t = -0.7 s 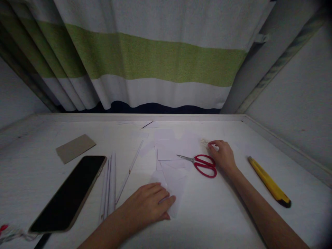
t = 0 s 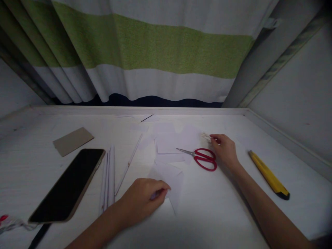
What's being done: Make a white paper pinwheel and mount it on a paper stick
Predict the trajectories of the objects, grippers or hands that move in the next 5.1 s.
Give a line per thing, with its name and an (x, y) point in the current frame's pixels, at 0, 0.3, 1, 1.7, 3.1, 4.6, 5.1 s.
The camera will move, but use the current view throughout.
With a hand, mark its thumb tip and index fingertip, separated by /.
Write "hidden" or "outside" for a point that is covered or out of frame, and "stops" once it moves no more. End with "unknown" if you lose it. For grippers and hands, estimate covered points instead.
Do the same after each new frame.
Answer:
white paper pinwheel: (168, 185) (171, 191) (169, 194) (166, 197) (164, 199) (168, 195) (168, 194)
small white-headed pin: hidden (210, 136) (177, 173) (168, 194) (167, 196) (206, 154) (184, 179)
left hand: (166, 192)/(171, 193) (168, 192)/(171, 197) (169, 198)/(170, 198) (164, 194)/(166, 198) (163, 195)/(163, 197) (165, 197)/(164, 197) (165, 195)/(166, 196)
right hand: (211, 138)/(211, 137) (212, 138)/(211, 136) (178, 177)/(177, 173) (168, 197)/(168, 194) (177, 198)/(169, 197) (209, 159)/(206, 153) (188, 180)/(185, 179)

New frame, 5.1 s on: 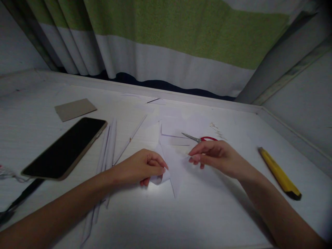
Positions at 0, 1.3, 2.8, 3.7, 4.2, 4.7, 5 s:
white paper pinwheel: (169, 171) (166, 181) stops
small white-headed pin: (189, 156) (169, 168) (167, 173) (166, 173) (166, 176) (168, 173) (169, 174)
left hand: (166, 171)/(166, 173) (163, 178)/(169, 180) (168, 170)/(170, 174) (167, 171)/(168, 176) (168, 172)/(169, 178) (167, 169)/(169, 176) (168, 168)/(170, 178)
right hand: (194, 158)/(190, 157) (172, 170)/(171, 165) (170, 179)/(168, 178) (167, 177)/(167, 178) (166, 181)/(165, 177) (170, 182)/(169, 172) (171, 179)/(168, 171)

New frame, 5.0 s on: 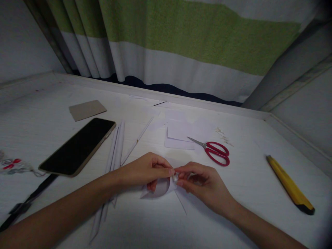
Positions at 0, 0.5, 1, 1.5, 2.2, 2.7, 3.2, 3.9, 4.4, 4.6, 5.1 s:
white paper pinwheel: (170, 184) (172, 185) (175, 182) (176, 181) (176, 180) (179, 182) (180, 181) (179, 182) (178, 183) (177, 185) (175, 185)
small white-headed pin: (175, 178) (176, 180) (174, 178) (173, 176) (174, 175) (174, 175) (178, 181) (176, 185) (177, 187) stops
left hand: (175, 171)/(176, 182) (178, 184)/(175, 179) (179, 184)/(175, 178) (177, 182)/(175, 177) (176, 180)/(175, 178) (177, 181)/(176, 175) (182, 190)/(176, 177) (181, 195)/(175, 183) (180, 195)/(175, 187) (180, 196)/(175, 186) (177, 195)/(176, 185)
right hand: (178, 183)/(174, 174) (179, 181)/(176, 181) (197, 161)/(196, 162) (210, 155)/(201, 144) (208, 161)/(208, 163) (193, 174)/(188, 167) (181, 182)/(179, 180) (182, 185)/(179, 185) (181, 187)/(178, 188) (181, 188)/(179, 191) (176, 192)/(177, 191)

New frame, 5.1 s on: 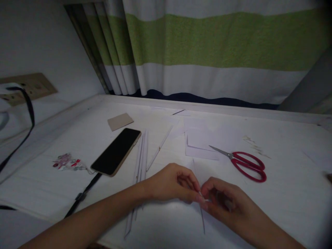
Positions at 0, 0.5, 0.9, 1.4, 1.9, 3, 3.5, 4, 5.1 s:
white paper pinwheel: (200, 195) (197, 198) (199, 198) (197, 199) (201, 196) (206, 196) (203, 196) (203, 194) (204, 189)
small white-headed pin: (203, 198) hidden hidden hidden hidden (199, 193) (199, 192) stops
left hand: (203, 205)/(201, 195) (204, 212)/(200, 198) (202, 206)/(202, 196) (201, 197)/(201, 198) (202, 200)/(201, 193) (204, 203)/(203, 196) (203, 200)/(202, 194) (202, 199)/(201, 196) (203, 196)/(201, 193)
right hand: (201, 202)/(202, 202) (196, 204)/(201, 208) (216, 216)/(213, 207) (208, 231)/(202, 226) (213, 208)/(205, 208) (215, 204)/(210, 199) (221, 215)/(235, 207) (225, 211)/(231, 200) (229, 193)/(223, 187)

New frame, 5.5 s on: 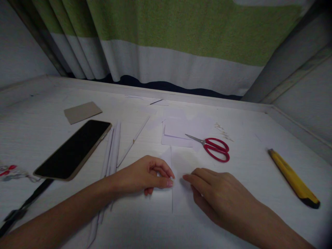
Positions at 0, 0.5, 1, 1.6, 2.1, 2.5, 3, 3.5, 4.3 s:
left hand: (175, 184)/(173, 181) (175, 184)/(175, 184) (175, 189)/(175, 184) (175, 190)/(174, 179) (175, 191)/(172, 174) (175, 187)/(172, 173) (176, 190)/(173, 172) (176, 189)/(174, 176) (178, 189)/(175, 177)
right hand: (198, 190)/(186, 186) (192, 181)/(177, 179) (182, 179)/(179, 179) (181, 178)/(175, 177) stops

